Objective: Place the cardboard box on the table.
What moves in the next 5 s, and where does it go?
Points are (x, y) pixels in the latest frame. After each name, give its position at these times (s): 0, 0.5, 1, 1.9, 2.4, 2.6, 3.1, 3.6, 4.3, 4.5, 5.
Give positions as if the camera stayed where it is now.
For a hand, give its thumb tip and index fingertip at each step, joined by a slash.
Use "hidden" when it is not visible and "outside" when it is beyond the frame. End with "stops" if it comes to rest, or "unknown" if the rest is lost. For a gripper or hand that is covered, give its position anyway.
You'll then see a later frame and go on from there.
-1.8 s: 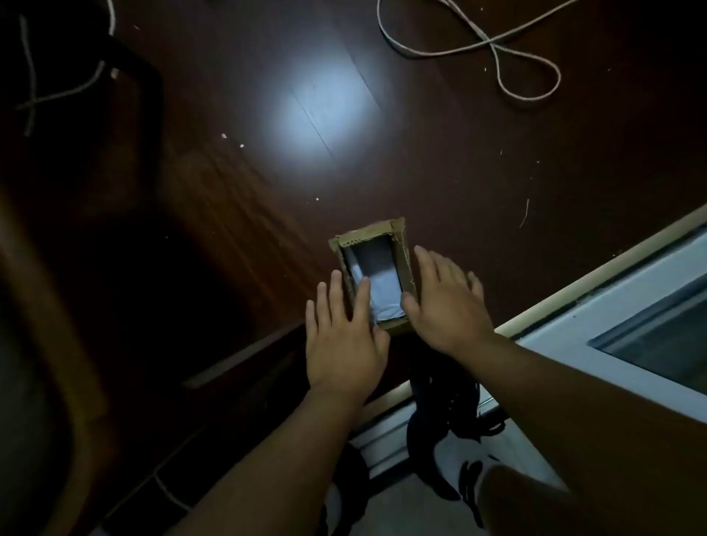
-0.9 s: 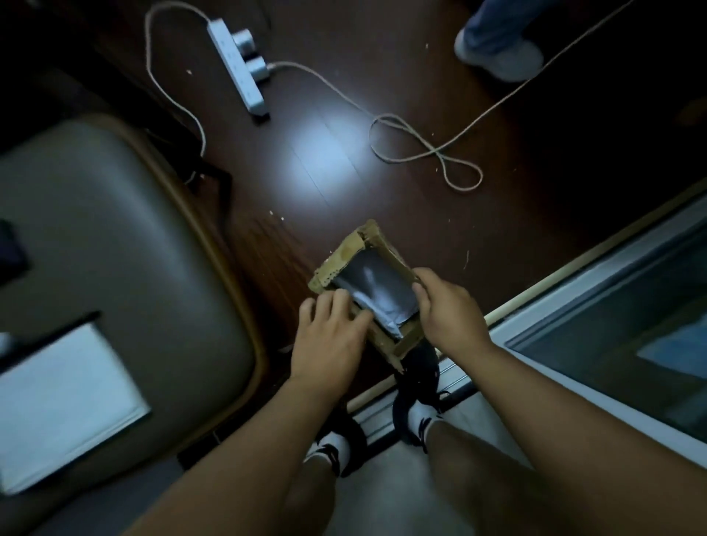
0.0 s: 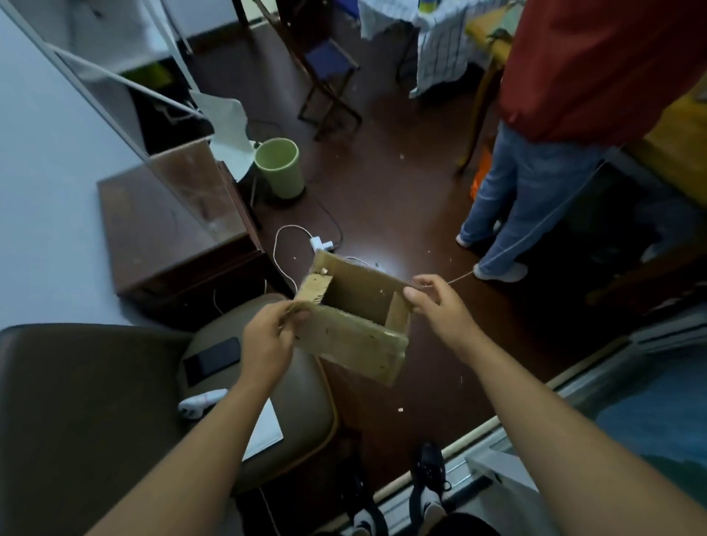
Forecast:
small brown cardboard box: (353, 316) (341, 278) (352, 240) (388, 170) (342, 101) (349, 72) (374, 28) outside outside outside outside
left hand: (298, 315)/(304, 304) (293, 297)/(294, 292) (309, 274)/(300, 256) (361, 194)/(359, 182) (319, 120)/(316, 114) (326, 90)/(322, 84) (354, 40)/(350, 36) (359, 5)/(355, 4) outside outside outside
right hand: (405, 292)/(408, 281) (384, 295)/(394, 256) (395, 262)/(408, 233) (418, 187)/(420, 171) (368, 113)/(374, 103) (372, 84)/(380, 75) (395, 38)/(401, 31) outside outside outside outside

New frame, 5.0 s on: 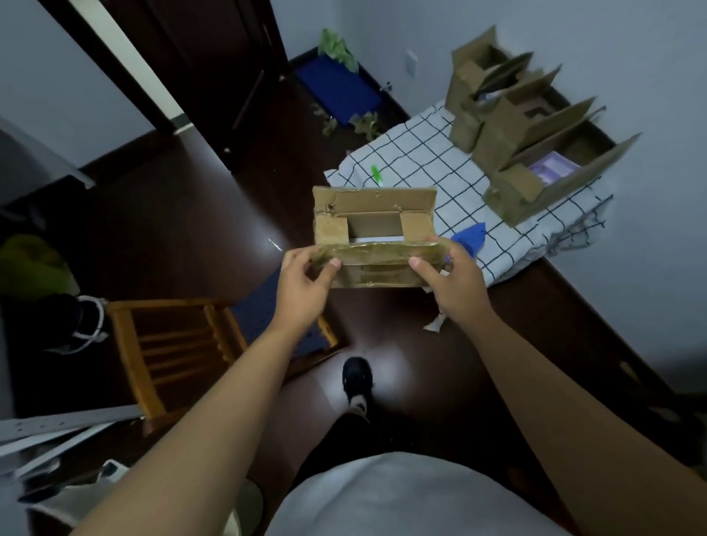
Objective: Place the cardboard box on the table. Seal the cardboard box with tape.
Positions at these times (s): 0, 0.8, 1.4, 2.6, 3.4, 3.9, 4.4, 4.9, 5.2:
small brown cardboard box: (376, 238) (407, 92) (421, 62) (419, 154) (411, 161) (426, 166) (436, 177) (435, 178) (419, 184)
left hand: (334, 262)/(328, 252) (371, 107)/(369, 99) (388, 61)/(389, 55) (396, 137)/(401, 137) (397, 145)/(413, 118) (409, 141)/(418, 136) (422, 172)/(432, 156) (428, 182)/(434, 161) (411, 193)/(422, 164)
right hand: (412, 258)/(422, 238) (430, 110)/(440, 98) (435, 77)/(449, 72) (414, 169)/(429, 169) (419, 178)/(452, 162) (435, 173)/(447, 175) (430, 183)/(454, 187) (443, 188)/(458, 187) (431, 194)/(445, 190)

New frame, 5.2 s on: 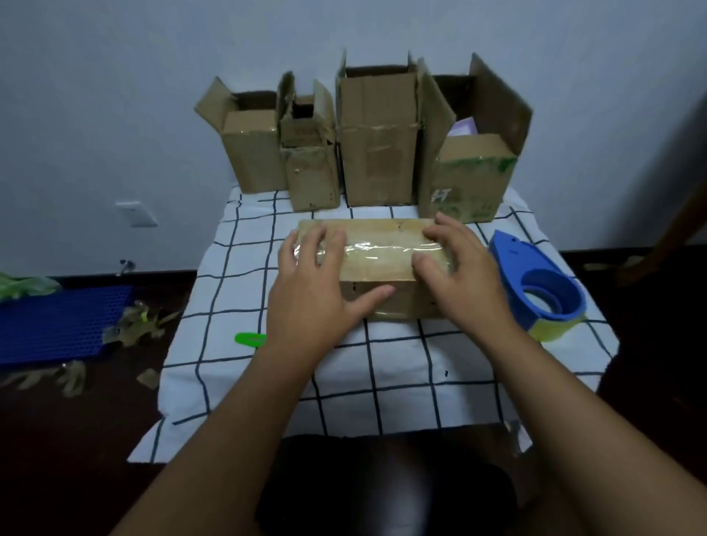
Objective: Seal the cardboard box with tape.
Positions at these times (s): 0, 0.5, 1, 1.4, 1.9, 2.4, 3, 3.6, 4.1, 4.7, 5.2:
small brown cardboard box: (373, 263) (398, 299) (402, 297) (400, 298) (381, 306) (400, 312) stops
blue tape dispenser: (535, 286) (535, 286) (533, 276) (515, 203) (410, 216) (413, 210) (408, 226) (405, 229) (416, 199) (412, 190) (454, 209)
left hand: (387, 285)/(339, 233) (400, 310)/(359, 263) (399, 303)/(373, 263) (384, 294)/(373, 263) (377, 280)/(366, 251) (412, 259)/(405, 229) (395, 252)/(389, 249) (366, 247)/(368, 250) (313, 206)/(291, 246) (326, 194)/(317, 197) (315, 189)/(313, 184)
right hand: (414, 255)/(420, 233) (446, 287)/(461, 262) (516, 312)/(522, 312) (501, 258)/(517, 254) (410, 265)/(422, 257) (414, 265)/(423, 251) (411, 273)/(419, 258) (414, 268)/(419, 248) (428, 232)/(440, 216) (433, 227)/(454, 206) (487, 188)/(512, 200)

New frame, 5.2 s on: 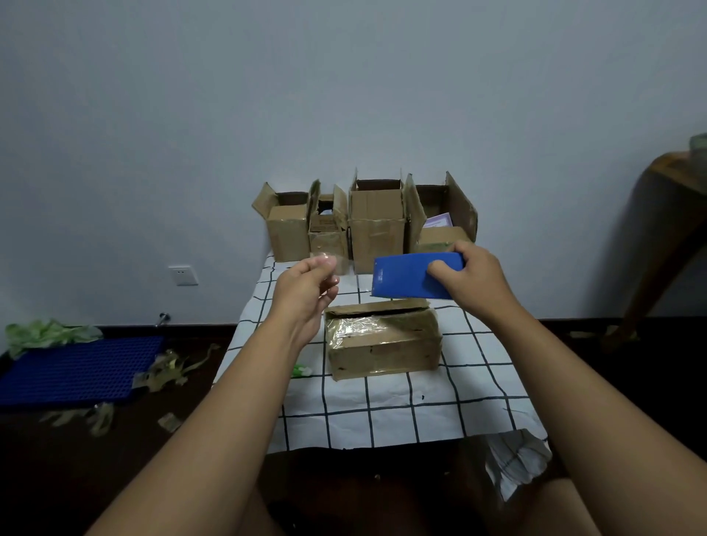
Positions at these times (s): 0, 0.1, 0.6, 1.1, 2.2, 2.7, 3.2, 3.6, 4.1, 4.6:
blue tape dispenser: (416, 276) (419, 274) (427, 272) (426, 282) (418, 287) (416, 292) (417, 293) (422, 293) (426, 297) (430, 302)
left hand: (333, 262)/(332, 260) (329, 259)/(332, 259) (321, 283)/(329, 287) (322, 300)/(328, 306) (319, 326)/(323, 329) (324, 339)/(327, 329) (322, 331)/(318, 328) (372, 342)/(343, 318) (376, 351)/(353, 303) (413, 358)/(371, 303)
right hand: (430, 264)/(443, 272) (432, 257)/(446, 264) (413, 243)/(424, 247) (403, 256)/(416, 260) (391, 263)/(407, 265) (392, 266)/(409, 267) (394, 268)/(411, 268) (401, 268)/(418, 271) (407, 272)/(421, 275) (417, 278)/(432, 283)

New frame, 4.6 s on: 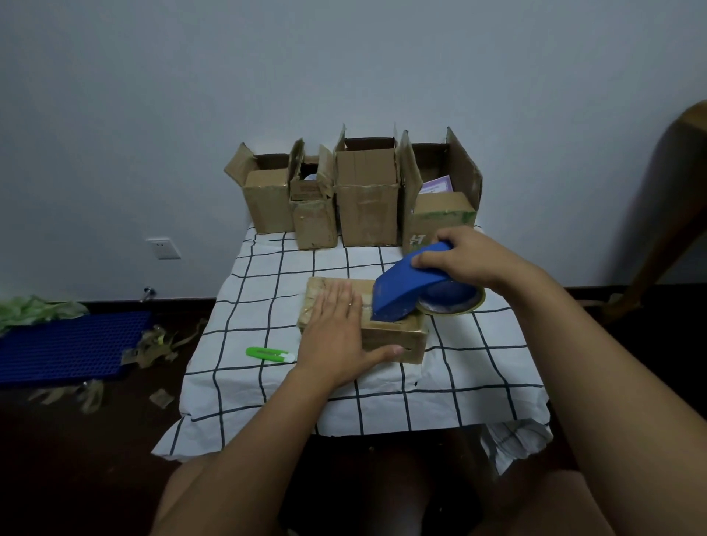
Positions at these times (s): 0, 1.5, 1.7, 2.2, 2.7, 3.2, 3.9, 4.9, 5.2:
small brown cardboard box: (365, 319) (367, 318) (369, 317) (373, 308) (372, 312) (370, 310) (377, 302) (362, 320) (358, 322)
blue tape dispenser: (424, 283) (502, 293) (501, 295) (501, 302) (489, 297) (504, 289) (492, 270) (454, 264) (452, 268)
left hand: (404, 347)/(358, 283) (407, 336)/(384, 287) (408, 336)/(389, 290) (442, 325)/(429, 288) (434, 323)/(428, 290) (433, 324)/(431, 306) (391, 344)/(393, 310) (323, 323)/(327, 300) (409, 351)/(385, 318)
right hand: (409, 255)/(427, 261) (504, 264)/(510, 277) (502, 268)/(508, 281) (499, 278)/(504, 285) (472, 274)/(483, 281) (499, 262)/(513, 276) (501, 247)/(509, 260) (463, 242)/(473, 254) (463, 245)/(472, 258)

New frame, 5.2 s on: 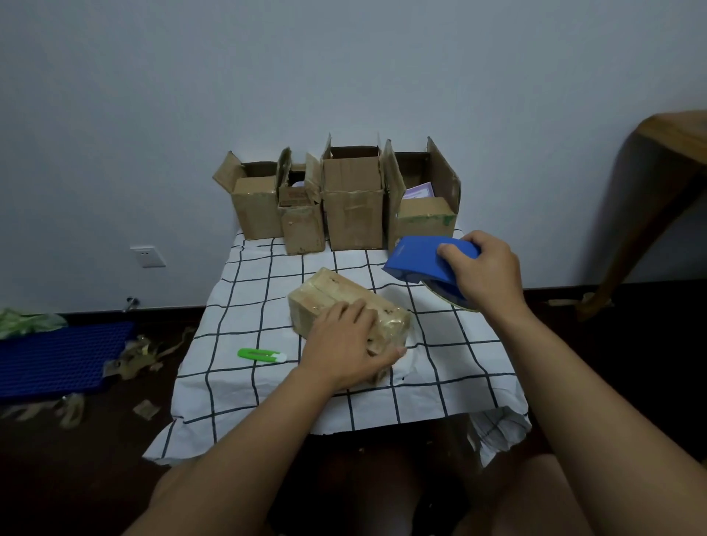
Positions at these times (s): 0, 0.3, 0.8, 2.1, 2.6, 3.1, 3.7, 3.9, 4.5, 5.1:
small brown cardboard box: (348, 320) (349, 300) (349, 298) (351, 298) (353, 300) (356, 300) (357, 312) (356, 315) (355, 308) (354, 307)
blue tape dispenser: (434, 266) (441, 269) (433, 276) (429, 276) (420, 278) (416, 280) (363, 269) (341, 261) (344, 249) (398, 286)
left hand: (397, 345)/(373, 316) (366, 337)/(368, 314) (372, 326)/(359, 325) (355, 325)/(345, 324) (355, 329)/(363, 313) (361, 327)/(354, 321) (353, 338)/(345, 323) (348, 337)/(342, 331) (350, 337)/(343, 331) (343, 332)/(336, 306)
right hand: (444, 244)/(452, 256) (451, 246)/(459, 257) (439, 257)/(448, 268) (437, 255)/(445, 266) (429, 259)/(437, 267) (425, 260)/(432, 269) (383, 251)/(385, 271) (359, 242)/(364, 259) (355, 231)/(362, 248) (425, 267)/(426, 277)

